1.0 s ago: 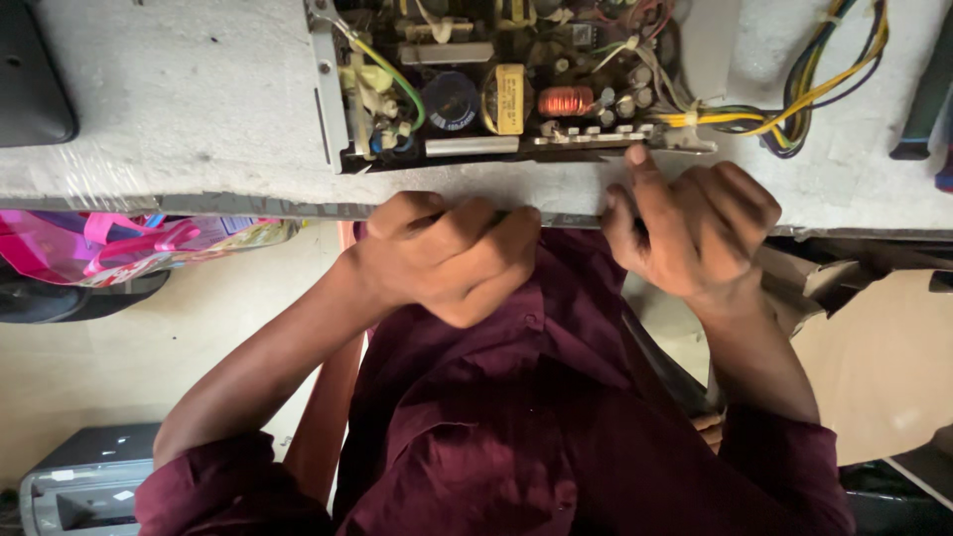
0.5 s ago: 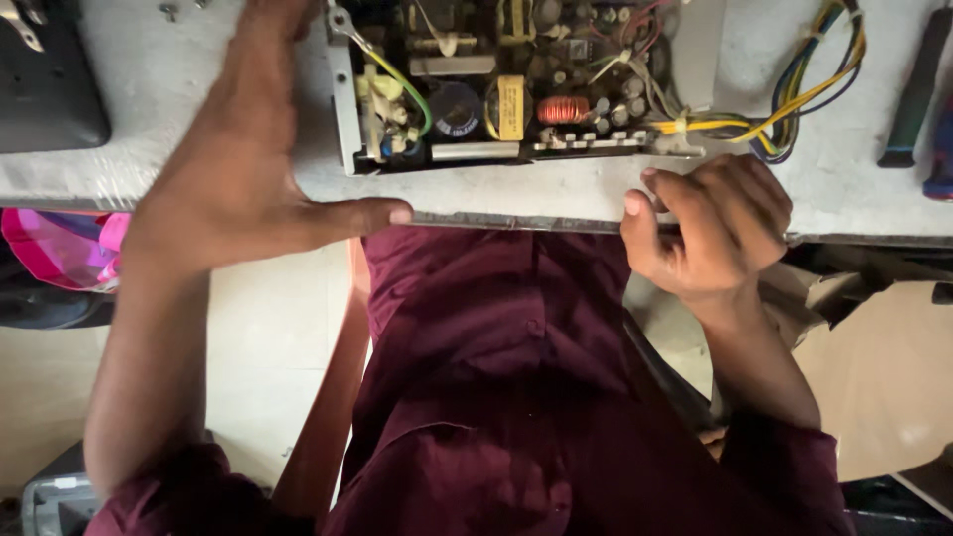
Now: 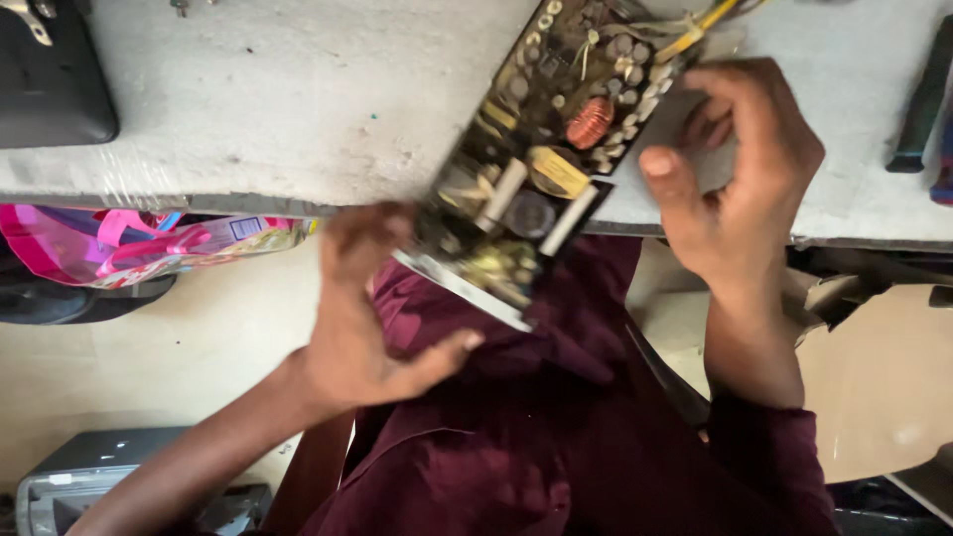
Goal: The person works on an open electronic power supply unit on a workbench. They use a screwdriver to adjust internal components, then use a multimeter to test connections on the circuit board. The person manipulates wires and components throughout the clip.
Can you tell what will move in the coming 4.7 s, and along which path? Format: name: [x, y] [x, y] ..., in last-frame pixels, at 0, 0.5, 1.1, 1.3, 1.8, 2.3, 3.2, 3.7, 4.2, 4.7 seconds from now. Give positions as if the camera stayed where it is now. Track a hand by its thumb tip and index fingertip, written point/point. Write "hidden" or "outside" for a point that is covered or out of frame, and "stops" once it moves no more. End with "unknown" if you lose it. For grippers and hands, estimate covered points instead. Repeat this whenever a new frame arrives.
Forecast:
open power supply unit with attached wires: [557, 137] [560, 157] [581, 168] [585, 173] [586, 175] [583, 171] [580, 171] [579, 173] [567, 174] [564, 173]
left hand: [472, 327]/[397, 218] [452, 227]/[437, 215] [446, 258]/[446, 260] [442, 273]/[447, 277] [448, 276]/[448, 277] [452, 267]/[446, 273] [505, 258]/[495, 153] [510, 262]/[494, 161] [497, 258]/[496, 158] [496, 255]/[498, 154]
right hand: [648, 158]/[692, 100] [491, 347]/[518, 305] [554, 354]/[599, 353] [565, 365]/[613, 356] [567, 370]/[613, 355] [563, 366]/[592, 356] [534, 350]/[571, 353] [553, 352]/[578, 358] [593, 350]/[623, 325] [585, 306]/[620, 285]

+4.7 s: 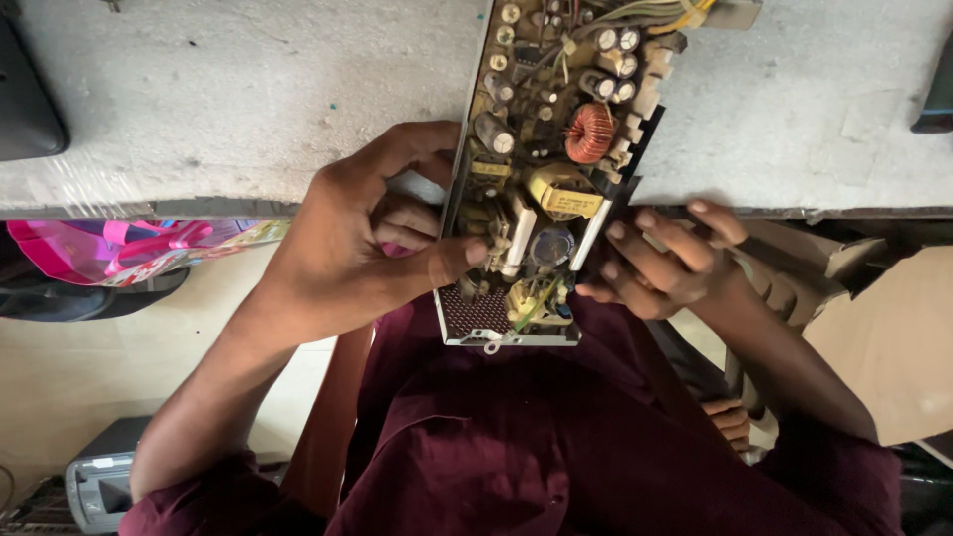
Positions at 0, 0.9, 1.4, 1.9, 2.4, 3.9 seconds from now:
open power supply unit with attached wires: [548, 155] [559, 160] [558, 160] [559, 164] [567, 176] [570, 191]
left hand: [474, 247]/[472, 140] [481, 252]/[472, 147] [481, 253]/[469, 144] [480, 261]/[471, 145] [479, 270]/[467, 161] [473, 275]/[465, 171]
right hand: [582, 291]/[616, 269] [607, 301]/[640, 246] [635, 242]/[685, 198] [638, 229]/[659, 228] [618, 257]/[646, 244] [560, 269]/[627, 230]

